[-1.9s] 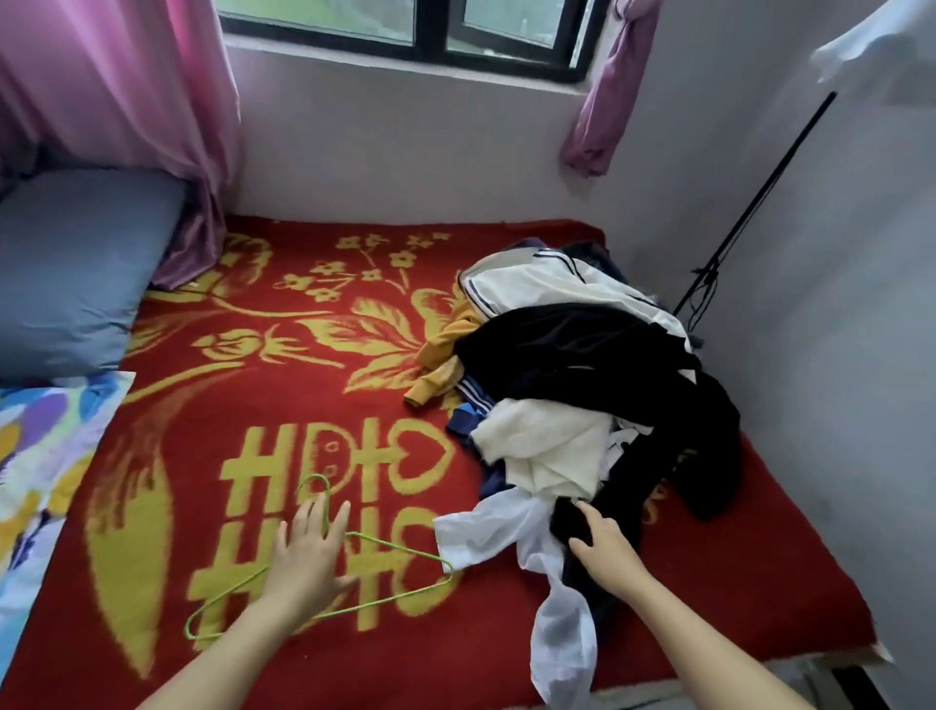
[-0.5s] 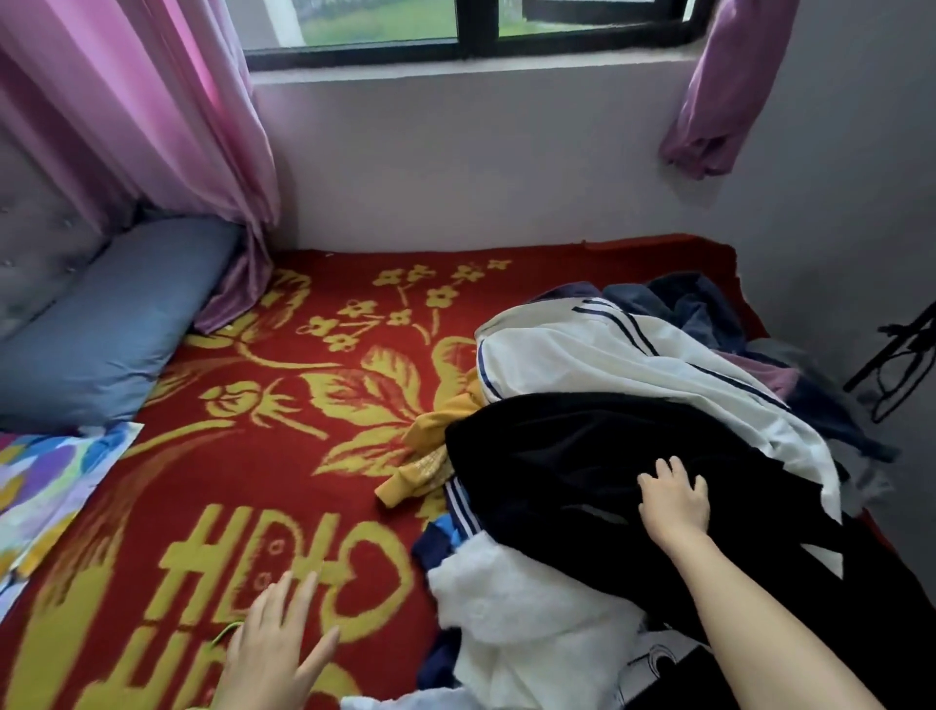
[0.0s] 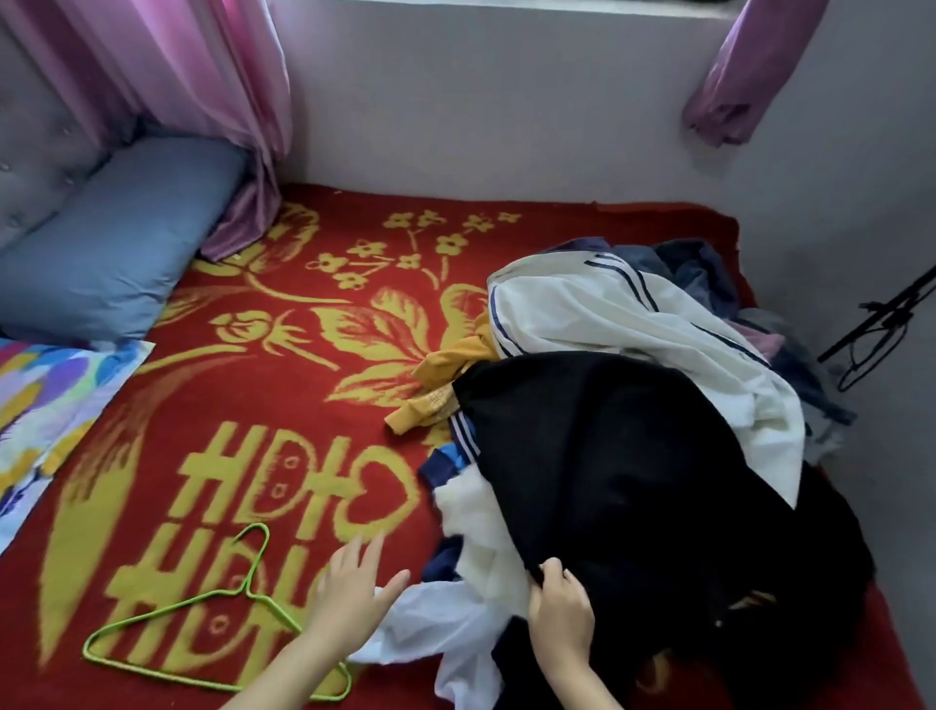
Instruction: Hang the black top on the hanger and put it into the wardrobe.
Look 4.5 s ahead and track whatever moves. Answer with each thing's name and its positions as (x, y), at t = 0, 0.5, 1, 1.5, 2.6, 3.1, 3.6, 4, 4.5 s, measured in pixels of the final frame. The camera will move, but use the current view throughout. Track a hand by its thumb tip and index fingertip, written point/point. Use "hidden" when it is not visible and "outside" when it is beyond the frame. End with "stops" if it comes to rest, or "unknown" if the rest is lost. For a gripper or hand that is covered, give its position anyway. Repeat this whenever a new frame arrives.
black long-sleeved top: (614, 476) (418, 612) outside outside (332, 682) outside outside outside outside
left hand: (401, 564)/(377, 524) (353, 607)/(357, 617) outside (187, 706)/(206, 669) (184, 629)/(180, 618) (144, 652)/(152, 630) outside outside outside
right hand: (523, 628)/(536, 604) (365, 696)/(386, 695) outside outside (420, 590)/(435, 536) (361, 599)/(363, 579) unknown

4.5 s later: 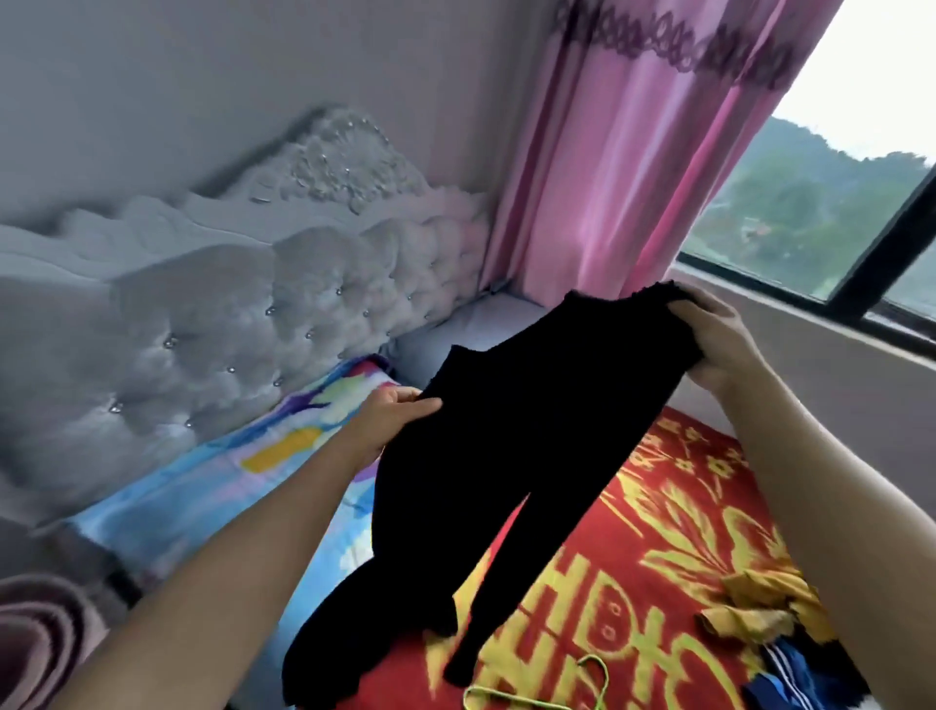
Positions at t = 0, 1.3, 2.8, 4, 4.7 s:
black long-sleeved top: (505, 439) (452, 591) (426, 627) (425, 615) (457, 572)
green hanger: (563, 700) outside (606, 580) (597, 569) (681, 523)
left hand: (436, 410)/(438, 414) (400, 679)/(394, 657) (393, 554)/(396, 547) (420, 526)/(421, 513) (451, 443)/(465, 436)
right hand: (664, 309)/(656, 289) outside (616, 534)/(637, 571) (625, 536)/(645, 575) (726, 491)/(741, 534)

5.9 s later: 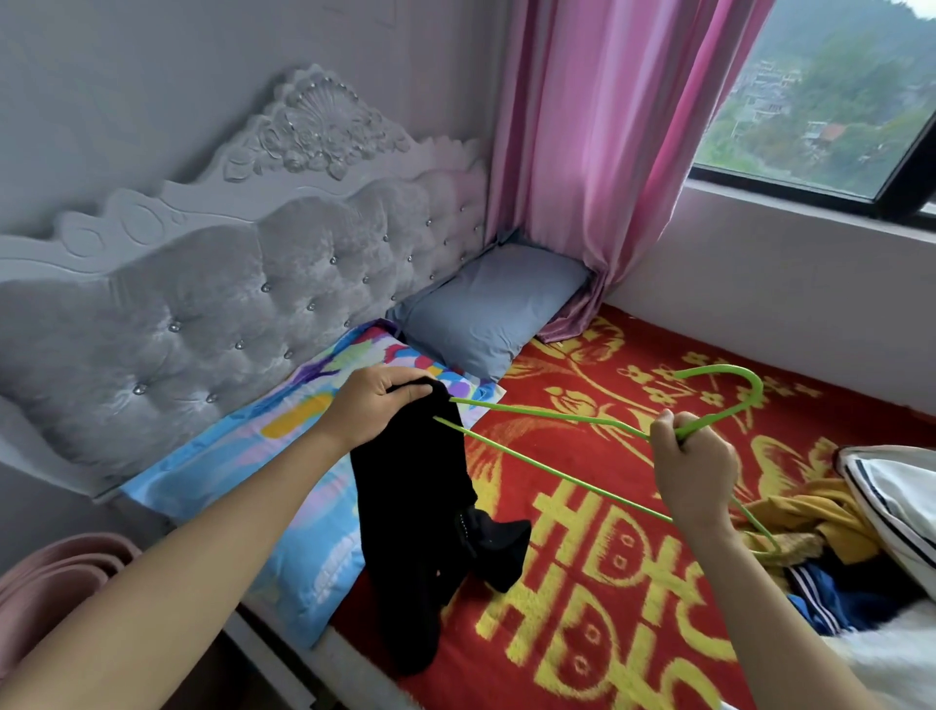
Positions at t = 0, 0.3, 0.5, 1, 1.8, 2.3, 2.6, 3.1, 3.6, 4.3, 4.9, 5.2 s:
black long-sleeved top: (417, 505) (419, 496) (422, 491) (453, 509) (487, 476) (550, 448) (548, 422) (534, 380) (535, 431) (485, 408) (484, 375) (513, 388)
green hanger: (622, 454) (635, 439) (632, 446) (601, 458) (598, 438) (678, 446) (717, 421) (724, 401) (688, 409) (612, 311) (578, 234) (515, 257)
left hand: (425, 387)/(436, 377) (424, 372)/(432, 363) (433, 369)/(439, 362) (499, 407)/(499, 402) (590, 413)/(559, 394) (515, 412)/(490, 390) (478, 280)/(484, 286) (600, 211)/(601, 188) (595, 332)/(561, 313) (581, 250)/(548, 233) (529, 177)/(511, 178) (459, 191)/(441, 196)
right hand: (663, 413)/(677, 460) (682, 408)/(682, 452) (680, 407)/(689, 453) (641, 414)/(651, 453) (613, 367)/(616, 431) (736, 354)/(726, 409) (804, 355)/(784, 414) (814, 341)/(788, 398) (772, 336)/(744, 395) (694, 401)/(678, 406) (597, 392)/(595, 413) (751, 442)/(747, 452)

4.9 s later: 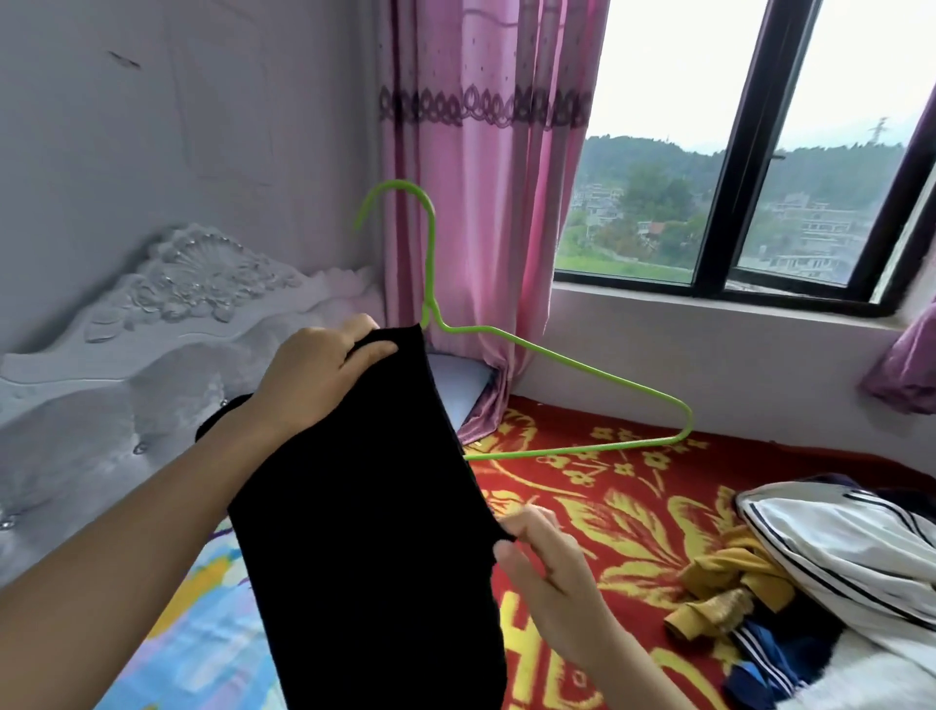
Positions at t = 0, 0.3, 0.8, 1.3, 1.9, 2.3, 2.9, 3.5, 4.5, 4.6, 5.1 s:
black long-sleeved top: (373, 534) (393, 559) (460, 553) (431, 556) (330, 597) outside hidden hidden hidden hidden hidden
green hanger: (446, 373) (388, 407) (447, 405) (494, 401) (315, 417) outside hidden hidden hidden hidden hidden
left hand: (391, 332)/(377, 332) (321, 362)/(310, 360) (383, 367)/(380, 365) (307, 399)/(317, 411) (52, 540)/(56, 480) unknown
right hand: (485, 530)/(490, 549) (612, 566)/(615, 574) (520, 399)/(537, 383) (518, 400)/(528, 425) (328, 414)/(368, 434) outside unknown

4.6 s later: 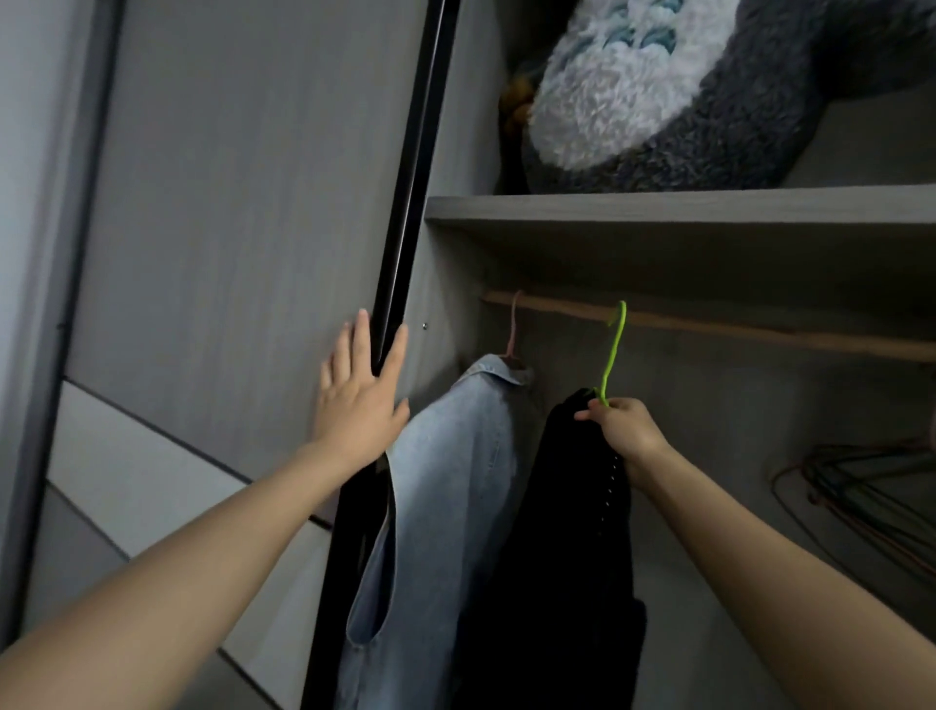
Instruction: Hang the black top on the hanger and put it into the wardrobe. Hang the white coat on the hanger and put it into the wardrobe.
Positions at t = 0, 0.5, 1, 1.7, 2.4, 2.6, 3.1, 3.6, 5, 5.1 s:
black long-sleeved top: (559, 564) (515, 491) (479, 523) (479, 523) (479, 523) (479, 523) hidden hidden hidden hidden
green hanger: (603, 403) (545, 352) (533, 360) (533, 360) (533, 360) hidden hidden hidden hidden hidden
pink hanger: hidden hidden hidden (935, 526) (867, 497) outside hidden hidden hidden hidden
left hand: (402, 398)/(396, 322) (386, 410)/(386, 322) (379, 404)/(380, 329) (684, 620)/(682, 527) (702, 593)/(674, 491) outside/(861, 576) unknown
right hand: (584, 407)/(574, 415) (537, 363)/(546, 365) (571, 380)/(582, 389) outside outside outside unknown

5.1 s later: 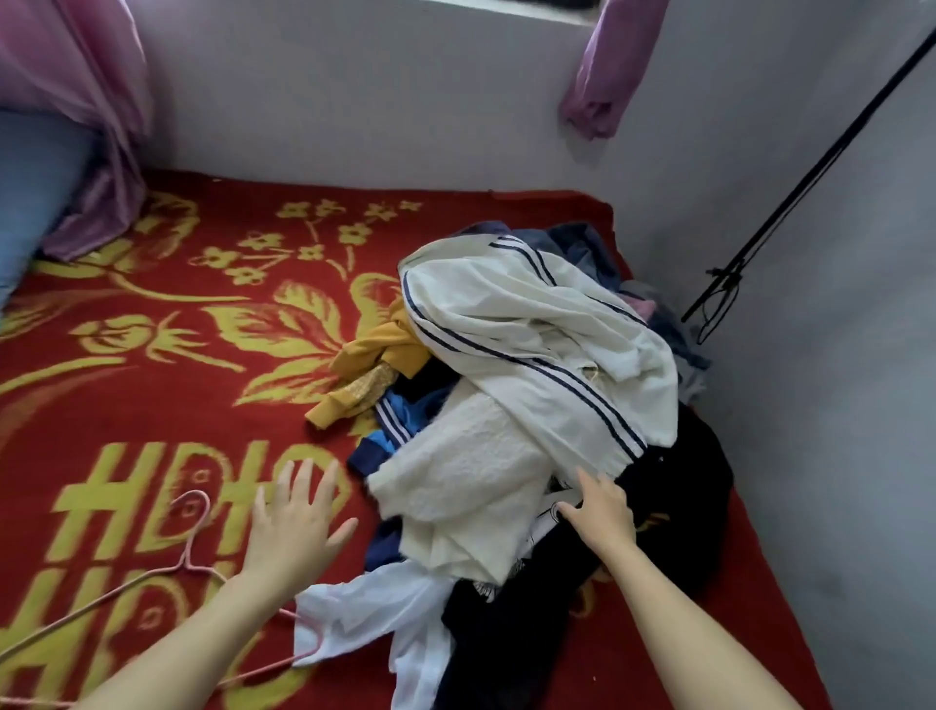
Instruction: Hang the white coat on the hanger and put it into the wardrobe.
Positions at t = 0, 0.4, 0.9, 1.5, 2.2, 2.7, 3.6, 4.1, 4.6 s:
white coat with navy stripes: (544, 344) (544, 344) (545, 344) (448, 424) (199, 653) (249, 589) (154, 622) outside outside
left hand: (355, 508)/(330, 452) (376, 483)/(345, 440) (353, 492)/(318, 452) (253, 575)/(230, 526) outside outside outside outside outside
right hand: (557, 497)/(578, 463) (537, 427)/(553, 390) (539, 444)/(538, 453) (419, 560)/(412, 565) outside (164, 561)/(163, 547) (127, 543)/(143, 567) outside outside

